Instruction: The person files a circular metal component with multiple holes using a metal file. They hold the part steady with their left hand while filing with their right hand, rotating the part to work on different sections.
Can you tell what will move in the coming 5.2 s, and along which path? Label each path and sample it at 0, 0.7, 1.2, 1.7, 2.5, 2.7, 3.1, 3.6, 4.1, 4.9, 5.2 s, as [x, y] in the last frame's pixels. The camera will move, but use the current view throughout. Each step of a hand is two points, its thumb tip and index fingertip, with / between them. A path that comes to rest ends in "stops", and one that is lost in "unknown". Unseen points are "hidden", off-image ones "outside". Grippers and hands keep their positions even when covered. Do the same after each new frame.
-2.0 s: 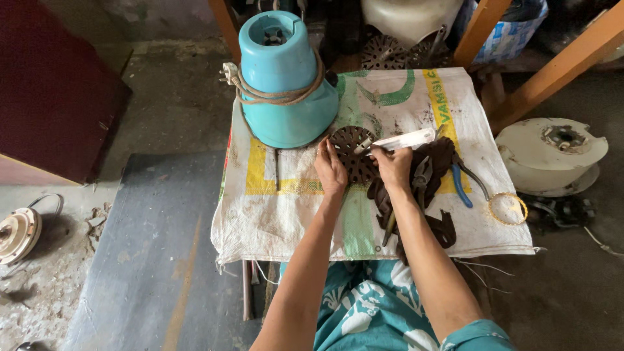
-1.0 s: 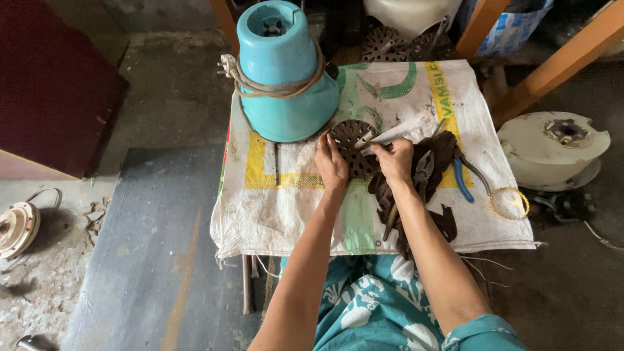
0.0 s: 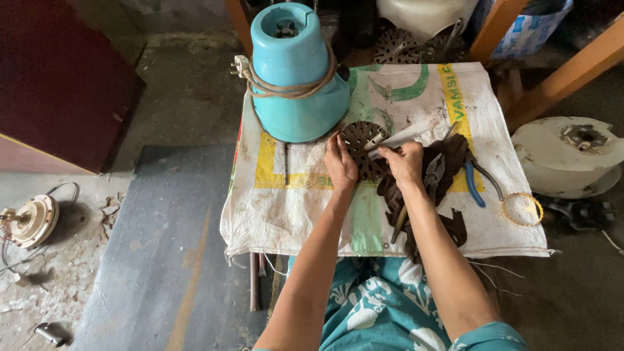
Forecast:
right hand: [379, 146]/[395, 157] [386, 147]/[389, 147] [387, 145]/[391, 145] [387, 144]/[394, 141] [382, 149]/[398, 151] [382, 148]/[393, 146] [385, 145]/[396, 146] [384, 146]/[397, 148] [384, 148]/[395, 147] [379, 149]/[395, 150] [384, 147]/[387, 145]

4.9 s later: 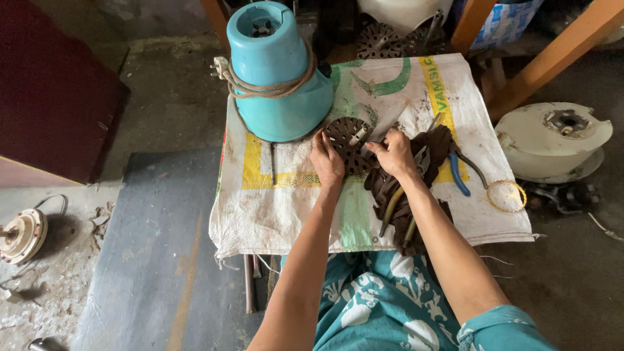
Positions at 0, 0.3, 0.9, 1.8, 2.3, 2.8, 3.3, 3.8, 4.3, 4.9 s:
flat metal file: [383, 128] [388, 122] [393, 127] [372, 183] [378, 122] [375, 122] [378, 118] [378, 120] [376, 122] [380, 117]
right hand: [366, 143]/[382, 143] [371, 141]/[374, 139] [371, 141]/[376, 143] [364, 170]/[363, 161] [364, 147]/[371, 144] [366, 153]/[366, 147] [363, 147]/[363, 142] [364, 151]/[370, 148] [365, 152]/[368, 150] [365, 147]/[368, 140]

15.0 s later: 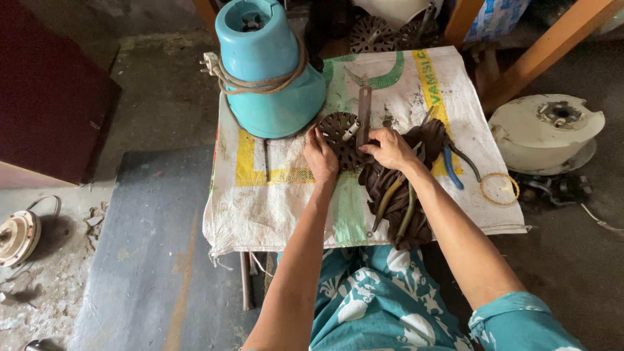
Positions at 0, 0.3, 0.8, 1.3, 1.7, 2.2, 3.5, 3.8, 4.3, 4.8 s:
flat metal file: [364, 119] [364, 124] [368, 114] [367, 115] [369, 112] [366, 116] [367, 116] [361, 123] [372, 113] [412, 105]
right hand: [361, 149]/[365, 142] [363, 154]/[364, 148] [359, 146]/[361, 142] [357, 146]/[357, 143] [357, 143]/[358, 140] [357, 147]/[355, 141] [357, 147]/[357, 142] [357, 156]/[358, 149] [359, 142]/[359, 140] [381, 122]/[385, 121]

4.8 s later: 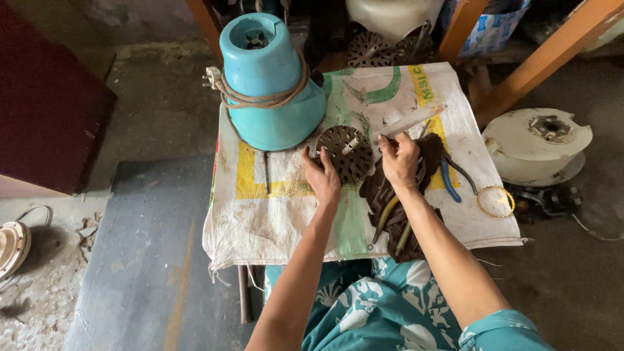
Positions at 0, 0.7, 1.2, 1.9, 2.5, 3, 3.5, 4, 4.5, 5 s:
flat metal file: [409, 121] [402, 125] [382, 129] [375, 134] [376, 136] [373, 138] [376, 137] [376, 143] [366, 148] [364, 149]
left hand: [322, 148]/[306, 145] [315, 135]/[319, 151] [316, 135]/[317, 134] [317, 137]/[318, 132] [316, 140]/[317, 137] [317, 140]/[318, 138] [316, 139]/[317, 135] [317, 140]/[319, 138] [318, 140]/[319, 138] [319, 139]/[321, 143]
right hand: [380, 137]/[384, 136] [375, 144]/[375, 143] [363, 153]/[373, 150] [359, 160]/[362, 153] [358, 158]/[360, 152] [359, 160]/[361, 154] [358, 160]/[360, 157] [358, 165]/[362, 160] [353, 161]/[356, 159] [357, 168]/[357, 162]

